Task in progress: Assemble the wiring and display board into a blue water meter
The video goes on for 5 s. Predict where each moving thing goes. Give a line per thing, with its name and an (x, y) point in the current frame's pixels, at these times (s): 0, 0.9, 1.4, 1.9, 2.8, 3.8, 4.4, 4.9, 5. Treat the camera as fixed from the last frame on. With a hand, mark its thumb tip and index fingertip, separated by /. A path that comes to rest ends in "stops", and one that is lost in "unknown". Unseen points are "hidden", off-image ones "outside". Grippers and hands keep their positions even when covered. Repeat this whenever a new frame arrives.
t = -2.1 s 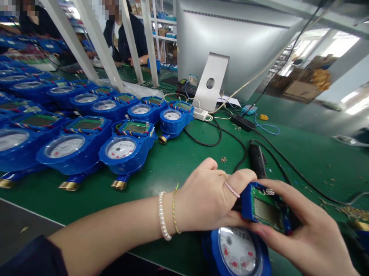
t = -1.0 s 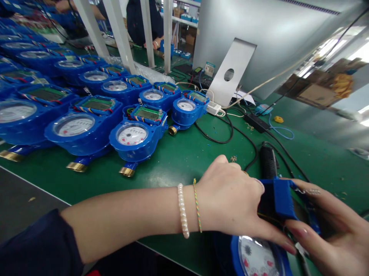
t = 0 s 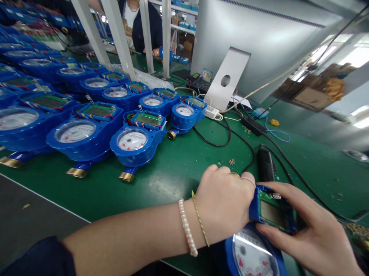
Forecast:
LCD display board in blue tray: (274, 211) (272, 212) (270, 211) (271, 209) (265, 209) (266, 213) (273, 211) (283, 210) (284, 210)
blue water meter body: (254, 241) (254, 244) (257, 240) (256, 226) (256, 220) (265, 250) (269, 250) (261, 249) (261, 250)
left hand: (245, 197)/(242, 193) (240, 198)/(240, 190) (241, 203)/(247, 189) (242, 202)/(243, 203) (239, 199)/(243, 194) (245, 216)/(262, 192) (245, 201)/(242, 202) (276, 241)/(262, 177) (280, 238)/(264, 180)
right hand: (260, 212)/(262, 189) (266, 215)/(263, 191) (263, 212)/(262, 190) (253, 206)/(259, 185) (260, 217)/(256, 185) (247, 225)/(268, 189) (267, 218)/(261, 190) (277, 209)/(274, 190) (259, 201)/(269, 185)

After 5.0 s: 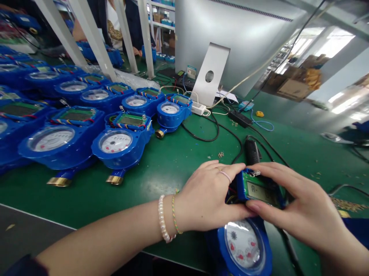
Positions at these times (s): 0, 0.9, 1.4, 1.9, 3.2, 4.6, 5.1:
LCD display board in blue tray: (261, 190) (259, 190) (260, 191) (258, 194) (251, 195) (250, 193) (253, 195)
left hand: (259, 215)/(245, 166) (249, 204)/(243, 169) (239, 195)/(241, 168) (239, 191)/(243, 171) (226, 190)/(229, 184) (223, 184)/(220, 187) (227, 193)/(232, 177)
right hand: (239, 185)/(248, 169) (255, 192)/(247, 174) (256, 197)/(246, 176) (255, 201)/(248, 178) (250, 200)/(242, 178) (249, 199)/(239, 177) (264, 200)/(244, 172)

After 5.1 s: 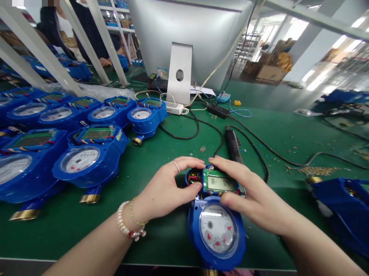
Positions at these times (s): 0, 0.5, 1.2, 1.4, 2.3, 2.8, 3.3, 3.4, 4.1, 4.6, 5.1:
blue water meter body: (216, 214) (221, 216) (224, 214) (225, 215) (222, 215) (222, 215) (222, 216) (223, 216) (223, 214) (224, 211) (223, 210)
left hand: (200, 186)/(204, 169) (203, 184)/(205, 169) (222, 196)/(222, 164) (219, 196)/(222, 167) (209, 196)/(220, 163) (213, 192)/(217, 163) (218, 198)/(220, 164) (222, 199)/(220, 164) (216, 196)/(221, 163) (211, 196)/(223, 161) (214, 195)/(221, 165)
right hand: (227, 185)/(213, 161) (247, 181)/(218, 163) (248, 183)/(224, 157) (249, 182)/(228, 155) (247, 193)/(232, 166) (248, 192)/(231, 165) (247, 192)/(231, 165) (246, 194)/(232, 165) (247, 189)/(235, 167) (237, 176)/(232, 166) (247, 185)/(233, 169)

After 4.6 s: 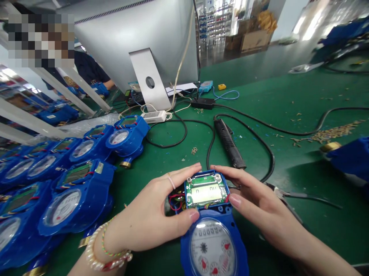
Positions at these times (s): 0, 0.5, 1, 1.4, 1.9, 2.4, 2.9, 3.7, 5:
blue water meter body: (210, 230) (210, 228) (212, 227) (210, 229) (210, 231) (209, 233) (206, 233) (206, 234) (205, 237)
left hand: (196, 211)/(202, 166) (203, 207)/(203, 169) (203, 208)/(203, 169) (201, 212)/(199, 169) (196, 217)/(198, 167) (193, 217)/(198, 165) (194, 215)/(197, 165) (193, 216)/(197, 165) (205, 211)/(201, 169)
right hand: (214, 183)/(217, 166) (233, 189)/(217, 170) (228, 187)/(219, 170) (233, 190)/(221, 170) (232, 192)/(222, 172) (228, 192)/(217, 166) (204, 208)/(206, 165) (204, 211)/(205, 166) (225, 213)/(209, 162)

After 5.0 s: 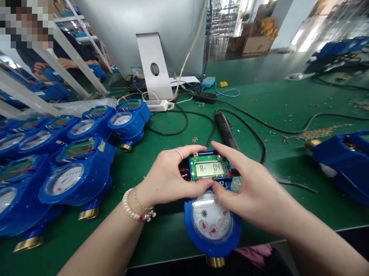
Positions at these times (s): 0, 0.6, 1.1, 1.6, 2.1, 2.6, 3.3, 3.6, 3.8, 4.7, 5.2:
blue water meter body: (210, 202) (212, 202) (212, 202) (212, 201) (213, 202) (213, 202) (212, 201) (212, 199) (212, 197) (212, 191) (211, 194)
left hand: (210, 183)/(207, 150) (211, 182)/(205, 151) (209, 181)/(206, 151) (209, 181)/(205, 151) (210, 183)/(207, 151) (211, 185)/(208, 149) (192, 159)/(206, 147) (187, 167)/(199, 146) (196, 183)/(196, 147) (208, 183)/(206, 152) (206, 181)/(204, 154)
right hand: (231, 180)/(215, 144) (227, 182)/(217, 145) (217, 182)/(216, 144) (217, 181)/(215, 145) (244, 167)/(223, 149) (236, 173)/(220, 150) (203, 157)/(211, 144) (221, 163)/(210, 147) (223, 164)/(211, 148) (235, 156)/(222, 147) (246, 157)/(232, 149)

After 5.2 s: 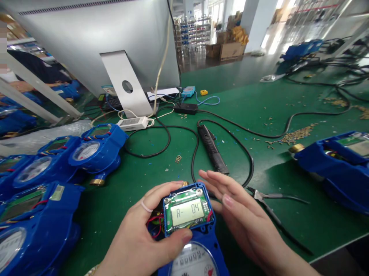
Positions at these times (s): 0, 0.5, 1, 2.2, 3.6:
blue water meter body: (190, 248) (196, 242) (196, 239) (195, 247) (188, 220)
black electric screwdriver: (213, 150) (213, 150) (213, 150) (213, 150) (206, 71)
left hand: (185, 226)/(181, 188) (187, 225)/(178, 189) (189, 223)/(179, 189) (190, 228)/(184, 186) (197, 239)/(187, 188)
right hand: (223, 198)/(210, 181) (228, 220)/(215, 221) (229, 216)/(214, 212) (234, 224)/(212, 216) (208, 62)/(218, 67)

